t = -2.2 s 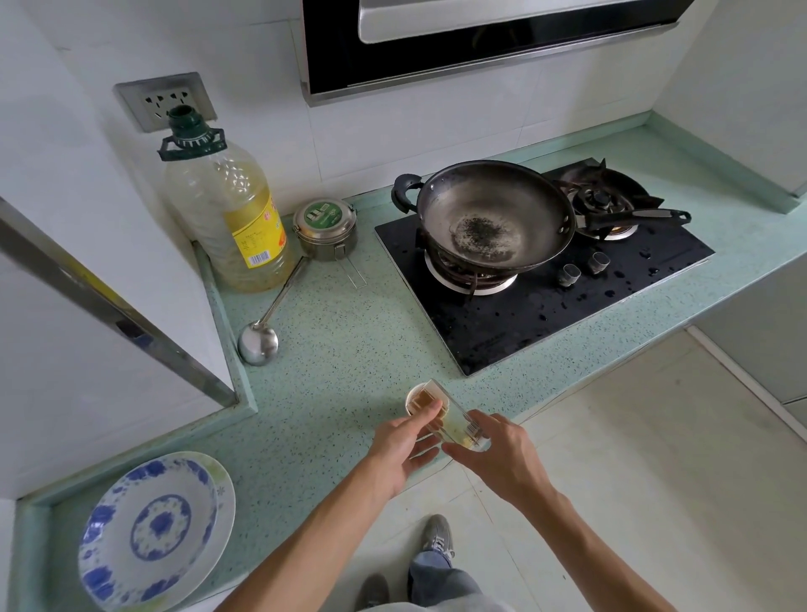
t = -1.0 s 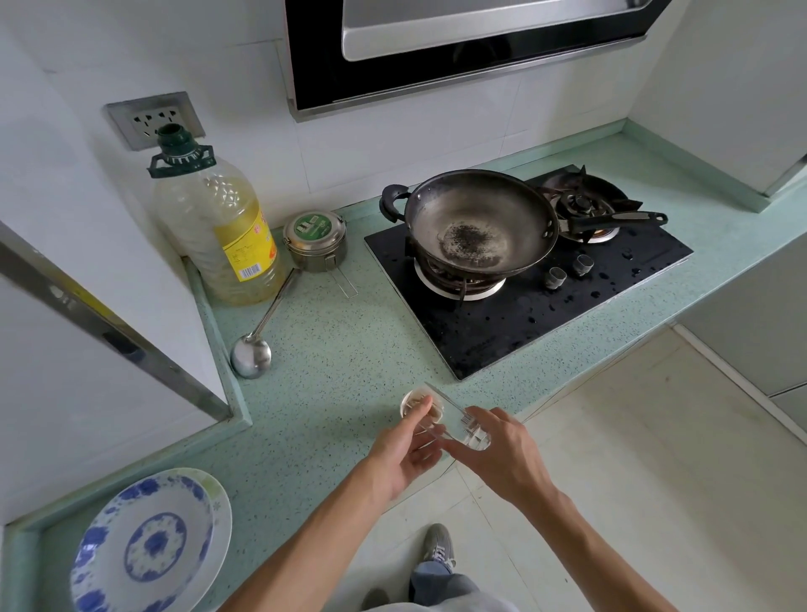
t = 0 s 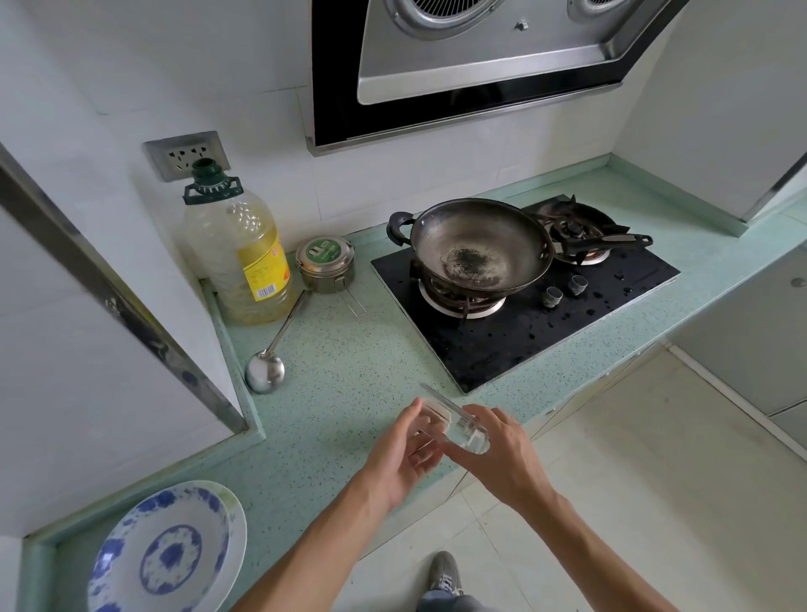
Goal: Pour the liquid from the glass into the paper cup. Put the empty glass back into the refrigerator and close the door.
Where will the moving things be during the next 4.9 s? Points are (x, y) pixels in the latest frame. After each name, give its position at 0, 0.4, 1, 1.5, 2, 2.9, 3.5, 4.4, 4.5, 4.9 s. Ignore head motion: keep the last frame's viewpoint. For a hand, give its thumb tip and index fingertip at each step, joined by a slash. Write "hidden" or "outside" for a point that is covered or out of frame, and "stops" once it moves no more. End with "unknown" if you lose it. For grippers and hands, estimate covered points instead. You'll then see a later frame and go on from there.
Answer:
clear drinking glass: (451, 421) (471, 434) (719, 472) outside outside hidden hidden hidden hidden hidden
left hand: (426, 402)/(441, 420) (438, 419)/(456, 417) (725, 513)/(681, 418) outside outside unknown
right hand: (443, 443)/(463, 406) (461, 470)/(485, 433) (648, 490)/(686, 462) outside outside unknown

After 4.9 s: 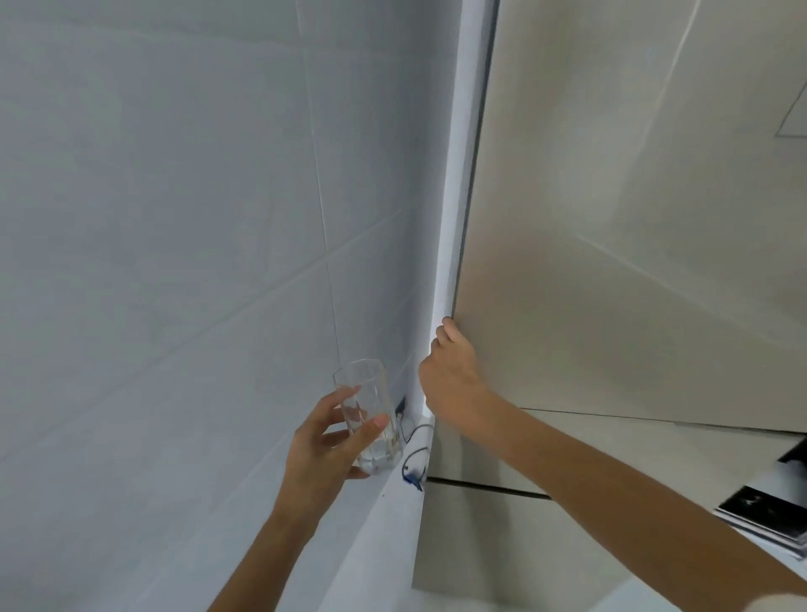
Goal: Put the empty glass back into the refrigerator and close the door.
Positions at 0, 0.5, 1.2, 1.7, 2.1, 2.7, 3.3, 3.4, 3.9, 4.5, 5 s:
clear drinking glass: (369, 415) (351, 399) (487, 281) (595, 127) (629, 65) (637, 64) (641, 82) (643, 83) (637, 100) stops
beige refrigerator door: (649, 215) (612, 290) outside stops
left hand: (381, 423)/(363, 387) (362, 405)/(349, 370) (488, 292)/(476, 257) (589, 124)/(591, 115) (639, 65)/(615, 57) (641, 77)/(619, 69) (635, 94)/(622, 98) (636, 95)/(625, 99) (618, 146)/(618, 124) (644, 197)/(659, 148) outside
right hand: (434, 373)/(440, 358) (383, 440)/(393, 405) (457, 329)/(481, 294) (557, 179)/(586, 148) (611, 106)/(608, 111) (629, 103)/(629, 117) (629, 124)/(648, 121) (629, 123)/(641, 126) (666, 151)/(668, 144) (705, 165)/(734, 117) outside

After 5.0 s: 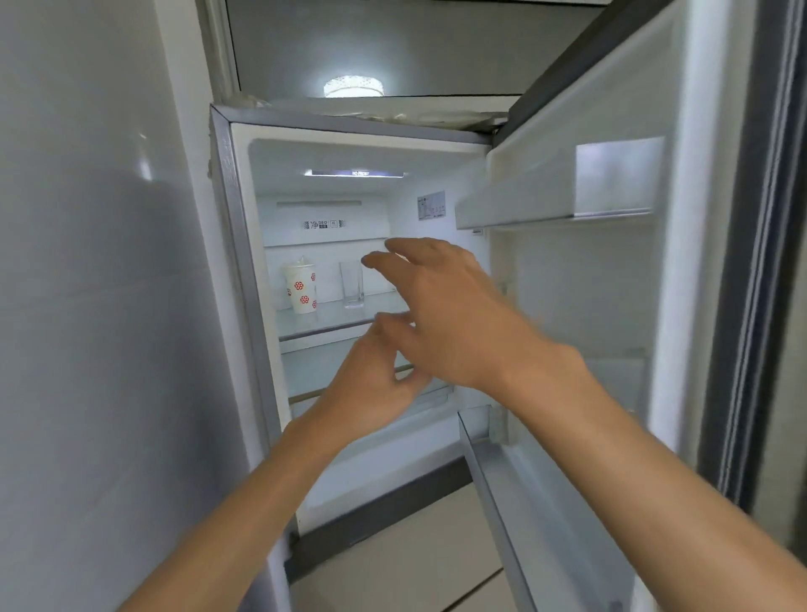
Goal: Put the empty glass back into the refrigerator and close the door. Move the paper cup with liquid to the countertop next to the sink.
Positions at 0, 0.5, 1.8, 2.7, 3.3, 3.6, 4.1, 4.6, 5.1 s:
beige refrigerator door: (618, 315) (595, 307) (422, 305) (412, 303) (481, 335) (481, 335) (481, 335) (481, 335) hidden
left hand: (428, 363)/(430, 349) (611, 383)/(583, 377) (272, 406)/(234, 372) (273, 429)/(254, 424) (464, 462)/(457, 435) (527, 457)/(521, 436) (601, 456)/(611, 443) (667, 441)/(672, 435) (765, 450)/(761, 443)
right hand: (382, 303)/(365, 243) (618, 346)/(566, 298) (219, 332)/(192, 302) (299, 398)/(278, 354) (564, 476)/(557, 417) (630, 483)/(639, 434) (688, 489)/(722, 470) (746, 470)/(781, 452) outside

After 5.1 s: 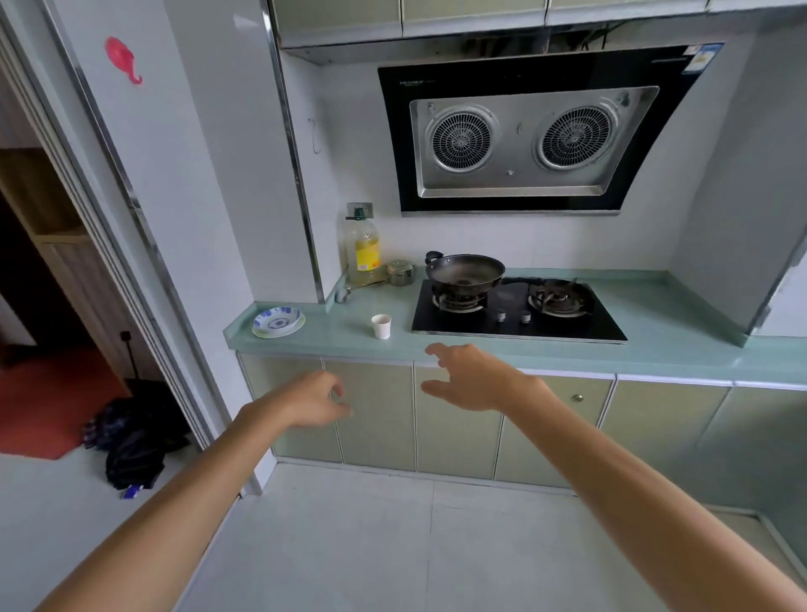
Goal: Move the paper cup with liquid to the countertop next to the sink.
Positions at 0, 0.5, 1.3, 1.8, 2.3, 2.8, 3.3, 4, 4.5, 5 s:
small white paper cup: (381, 327) (381, 327) (381, 327) (382, 325) (384, 331) (388, 315) (430, 308) (565, 341) (707, 364) outside
left hand: (352, 409)/(342, 396) (343, 327)/(341, 318) (362, 314)/(361, 310) (376, 314)/(375, 312) (374, 314)/(375, 311) (379, 298)/(382, 307) (419, 287)/(426, 299) (547, 312)/(554, 332) (682, 333)/(688, 357) outside
right hand: (423, 382)/(430, 350) (383, 312)/(390, 296) (385, 313)/(394, 306) (387, 324)/(397, 315) (373, 325)/(387, 315) (375, 301)/(391, 298) (409, 288)/(437, 285) (540, 324)/(587, 315) (677, 339)/(739, 339) outside

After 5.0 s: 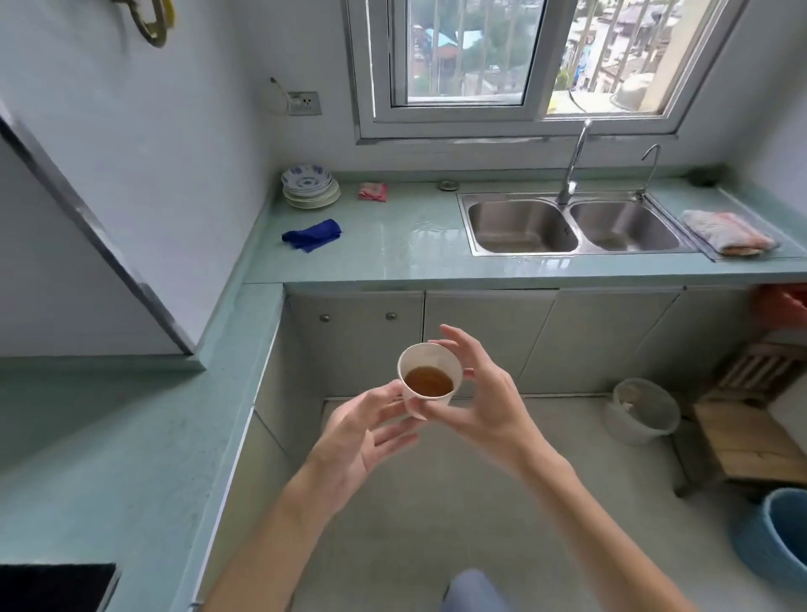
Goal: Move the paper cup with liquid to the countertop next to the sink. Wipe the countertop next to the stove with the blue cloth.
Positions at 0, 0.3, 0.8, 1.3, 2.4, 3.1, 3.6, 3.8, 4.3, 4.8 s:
small white paper cup: (429, 377) (424, 299) (425, 221) (403, 212) hidden (388, 234) stops
blue cloth: (311, 235) (311, 235) (311, 235) (311, 235) (311, 235) (317, 233) (323, 226) (325, 211) (346, 206) (314, 260)
left hand: (398, 389)/(415, 390) (399, 301)/(404, 309) (412, 216)/(415, 228) (391, 200)/(391, 212) (339, 221)/(342, 220) (305, 232)/(290, 234) (313, 220)/(313, 225) (315, 195)/(317, 202) (332, 206)/(337, 205) (296, 269)/(311, 271)
right hand: (408, 405)/(438, 329) (410, 310)/(428, 260) (419, 220)/(428, 190) (394, 211)/(404, 189) (358, 213)/(363, 210) (322, 223)/(333, 230) (339, 217)/(342, 226) (341, 200)/(344, 213) (354, 184)/(353, 193) (313, 228)/(305, 225)

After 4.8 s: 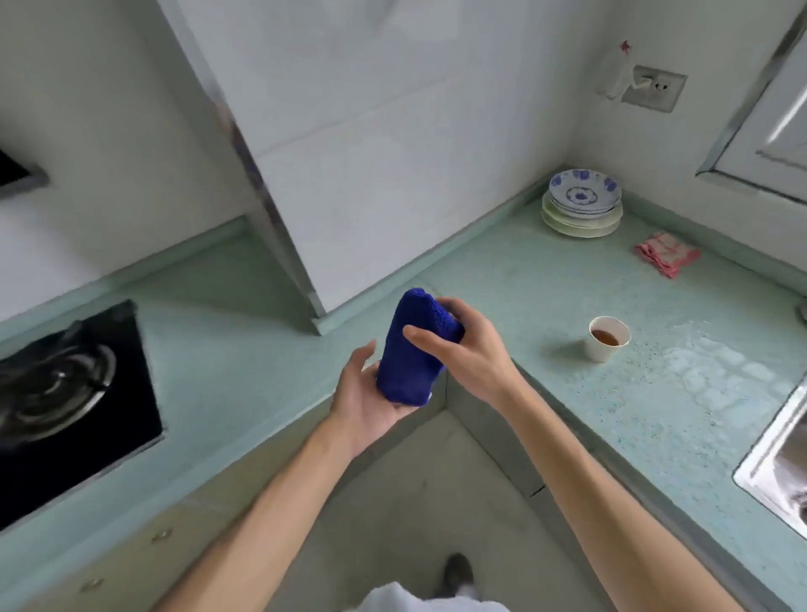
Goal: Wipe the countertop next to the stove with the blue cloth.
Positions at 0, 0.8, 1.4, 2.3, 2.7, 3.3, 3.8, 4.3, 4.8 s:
blue cloth: (416, 346) outside outside outside outside outside outside outside outside
left hand: (384, 344)/(414, 349) outside outside outside outside outside outside outside outside
right hand: (410, 327)/(420, 307) outside outside outside outside outside outside outside outside

